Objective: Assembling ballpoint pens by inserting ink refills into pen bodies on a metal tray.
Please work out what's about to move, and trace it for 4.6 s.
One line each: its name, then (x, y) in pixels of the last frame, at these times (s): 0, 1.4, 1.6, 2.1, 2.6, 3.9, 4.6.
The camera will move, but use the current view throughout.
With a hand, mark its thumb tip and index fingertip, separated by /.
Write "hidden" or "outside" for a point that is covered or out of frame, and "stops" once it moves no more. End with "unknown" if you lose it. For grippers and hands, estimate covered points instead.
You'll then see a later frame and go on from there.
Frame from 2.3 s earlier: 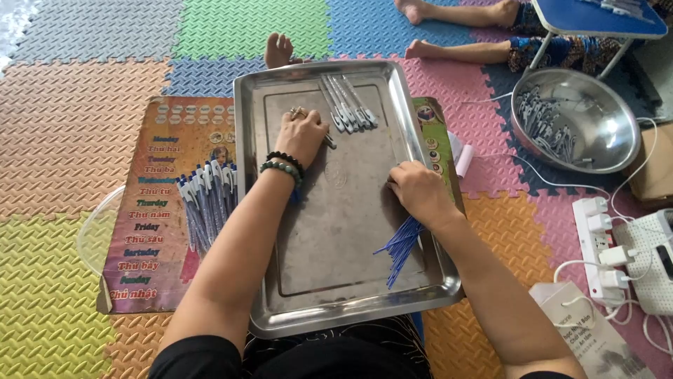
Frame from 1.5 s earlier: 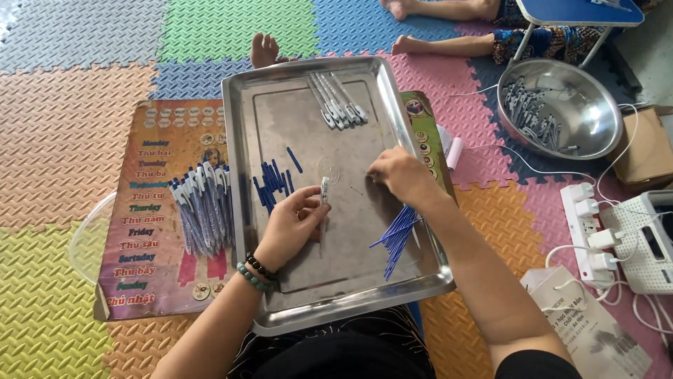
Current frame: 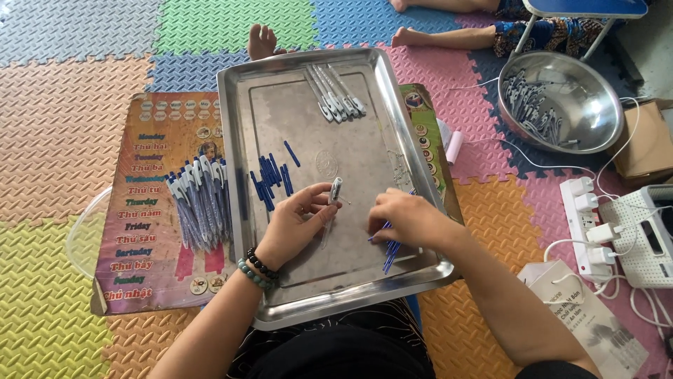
clear pen barrel with white clip: (334, 195) (269, 166) (275, 167) (295, 172) (307, 177) (313, 182) (319, 183)
short blue pen plunger: (291, 154) (291, 154) (286, 158) (313, 151) (327, 157) (328, 168) (334, 170)
left hand: (335, 211)/(334, 184) (278, 179)/(265, 159) (282, 178)/(268, 158) (301, 182)/(294, 162) (309, 187)/(304, 167) (313, 190)/(312, 174) (316, 194)/(316, 176)
right hand: (374, 243)/(375, 231) (300, 150)/(299, 150) (296, 158)/(301, 157) (333, 147)/(333, 144) (341, 148)/(340, 143) (328, 162)/(334, 168) (336, 167)/(339, 174)

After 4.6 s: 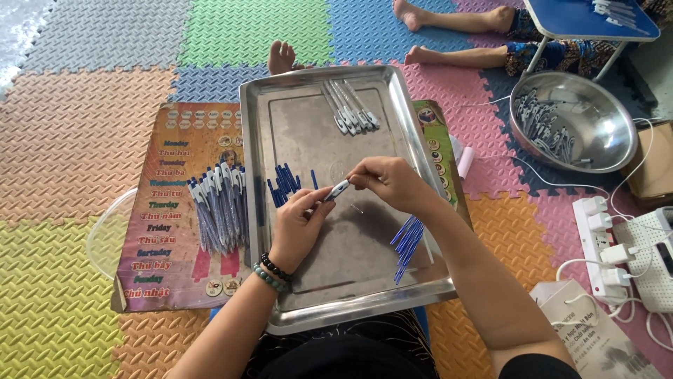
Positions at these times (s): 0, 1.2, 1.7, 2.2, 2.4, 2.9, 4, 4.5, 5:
clear pen barrel with white clip: (334, 193) (190, 198) (189, 209) stops
clear pen barrel with white clip: hidden hidden (363, 110) (351, 173) (350, 178) (351, 181) (326, 177) (342, 186) (311, 168)
short blue pen plunger: (313, 180) (313, 180) (313, 180) (313, 180) (313, 180) (313, 180) (313, 180) (313, 180) (322, 166)
thin blue ink refill: hidden hidden hidden hidden hidden hidden (371, 210) (386, 136) hidden
left hand: (329, 203)/(330, 186) (190, 209)/(187, 203) (292, 166)/(300, 151) (337, 192)/(344, 175) (340, 202)/(347, 183) (339, 203)/(347, 185) (330, 196)/(331, 179) (339, 208)/(345, 190) (314, 190)/(318, 173)
right hand: (351, 178)/(352, 185) (352, 211)/(356, 205) (367, 122)/(369, 120) (366, 157)/(364, 138) (369, 152)/(375, 149) (366, 158)/(374, 154) (378, 211)/(382, 208) (375, 146)/(378, 136) (338, 155)/(335, 138)

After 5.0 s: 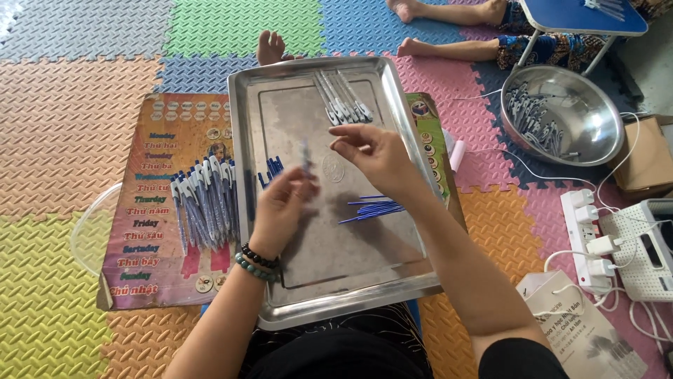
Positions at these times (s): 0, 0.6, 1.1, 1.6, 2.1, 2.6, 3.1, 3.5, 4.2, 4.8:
clear pen barrel with white clip: (305, 162) (297, 157) (322, 167) (329, 169) (326, 168) (312, 160) (186, 187) hidden hidden hidden
clear pen barrel with white clip: hidden hidden hidden hidden hidden hidden hidden (345, 98) (302, 153) (319, 167)
short blue pen plunger: (317, 160) (323, 149) (338, 147) (342, 149) (337, 153) (319, 141) hidden hidden hidden hidden
left hand: (308, 184)/(312, 167) (298, 178)/(298, 160) (313, 185)/(315, 168) (317, 187)/(321, 170) (314, 186)/(320, 170) (304, 186)/(304, 169) (205, 195)/(189, 184) (218, 188)/(199, 176) (301, 174)/(300, 146) (322, 185)/(322, 163)
right hand: (332, 148)/(329, 131) (327, 159)/(332, 154) (348, 135)/(344, 134) (345, 141)/(345, 133) (337, 147)/(335, 153) (346, 144)/(338, 134) (367, 117)/(367, 117) (341, 114)/(349, 112) (369, 110)/(363, 105) (364, 152)/(364, 149)

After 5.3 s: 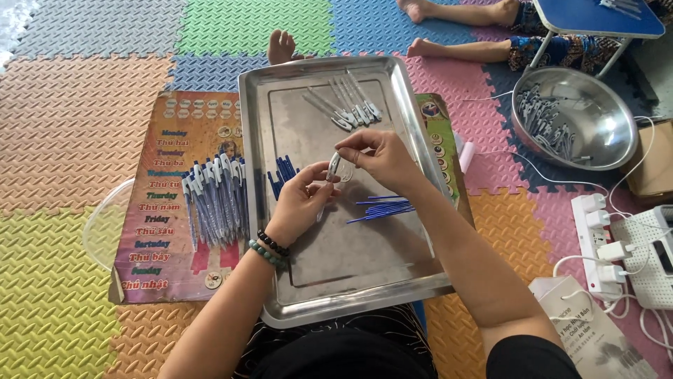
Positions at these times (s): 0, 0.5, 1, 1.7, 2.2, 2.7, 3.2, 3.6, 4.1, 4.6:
clear pen barrel with white clip: (332, 168) (331, 170) (338, 175) (273, 162) (300, 172) (308, 176) (318, 182) (323, 184) stops
short blue pen plunger: hidden hidden hidden (297, 176) (325, 139) (327, 148) (332, 165) (339, 170) (337, 169) hidden
thin blue ink refill: hidden (375, 207) (372, 125) (271, 156) (302, 166) hidden hidden hidden hidden hidden
left hand: (331, 187)/(332, 162) (332, 190)/(333, 165) (336, 194)/(339, 169) (277, 179)/(272, 153) (300, 191)/(300, 166) (307, 194)/(307, 169) (311, 197)/(317, 172) (311, 201)/(319, 181) (316, 198)/(321, 177) (318, 198)/(322, 178)
right hand: (337, 152)/(337, 145) (379, 208)/(382, 204) (374, 120)/(378, 115) (292, 190)/(307, 181) (338, 138)/(332, 133) (339, 135)/(335, 134) (336, 159)/(335, 157) (338, 179)/(331, 163) (336, 165)/(339, 166) (334, 163)/(339, 169)

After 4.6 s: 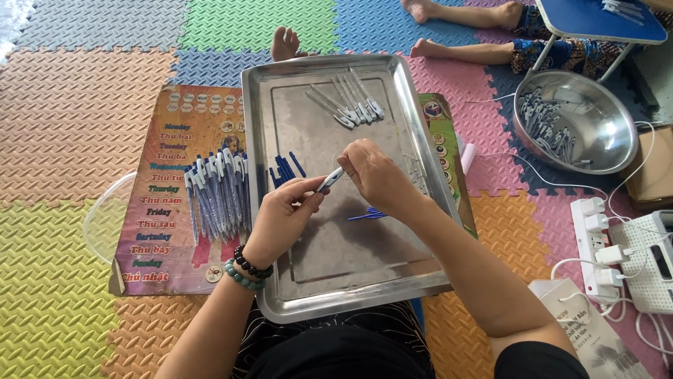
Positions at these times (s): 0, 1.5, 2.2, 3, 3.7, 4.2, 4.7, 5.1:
clear pen barrel with white clip: (329, 180) (191, 175) hidden hidden hidden hidden hidden hidden
clear pen barrel with white clip: hidden (360, 106) (348, 165) (355, 180) (348, 178) (353, 182) (353, 182) (299, 158)
thin blue ink refill: hidden hidden hidden hidden (384, 203) (402, 138) (383, 135) hidden
left hand: (321, 194)/(326, 175) (197, 190)/(184, 171) (329, 185)/(339, 159) (348, 202)/(355, 186) (341, 198)/(347, 182) (345, 204)/(352, 189) (345, 203)/(351, 187) (297, 182)/(302, 163)
right hand: (338, 160)/(343, 166) (364, 112)/(361, 110) (359, 154)/(360, 146) (363, 152)/(363, 148) (383, 199)/(381, 194) (408, 126)/(421, 103) (396, 121)/(407, 99) (331, 134)/(324, 124)

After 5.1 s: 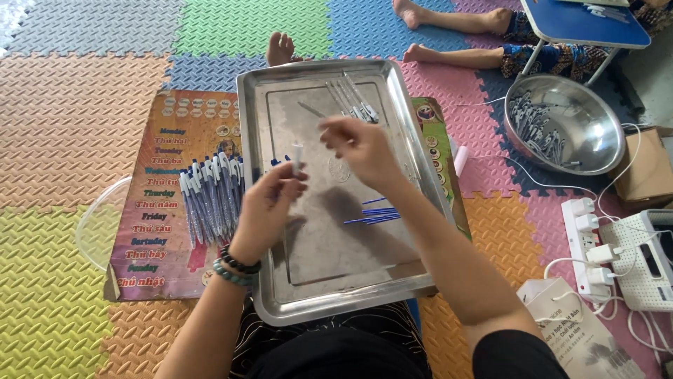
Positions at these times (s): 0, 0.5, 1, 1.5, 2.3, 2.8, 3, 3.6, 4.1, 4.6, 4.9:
clear pen barrel with white clip: (297, 161) (282, 163) (316, 177) (329, 185) (337, 188) stops
short blue pen plunger: (288, 159) (306, 152) (335, 154) (346, 169) (358, 163) (358, 167) (356, 171) (347, 174) (350, 167) (353, 173) hidden
left hand: (295, 184)/(300, 165) (281, 186)/(284, 164) (305, 194)/(313, 171) (314, 203)/(324, 180) (323, 209)/(332, 186) (325, 212)/(333, 188) (327, 213)/(335, 188) (333, 207)/(340, 183) (329, 207)/(337, 183) (326, 207)/(334, 191) (325, 210)/(334, 193)
right hand: (328, 137)/(321, 127) (314, 159)/(317, 155) (349, 145)/(343, 143) (348, 171)/(347, 153) (362, 158)/(360, 142) (359, 163)/(354, 154) (359, 164)/(359, 156) (353, 167)/(337, 162) (355, 160)/(346, 155) (354, 169)/(351, 175) (355, 169)/(356, 184)

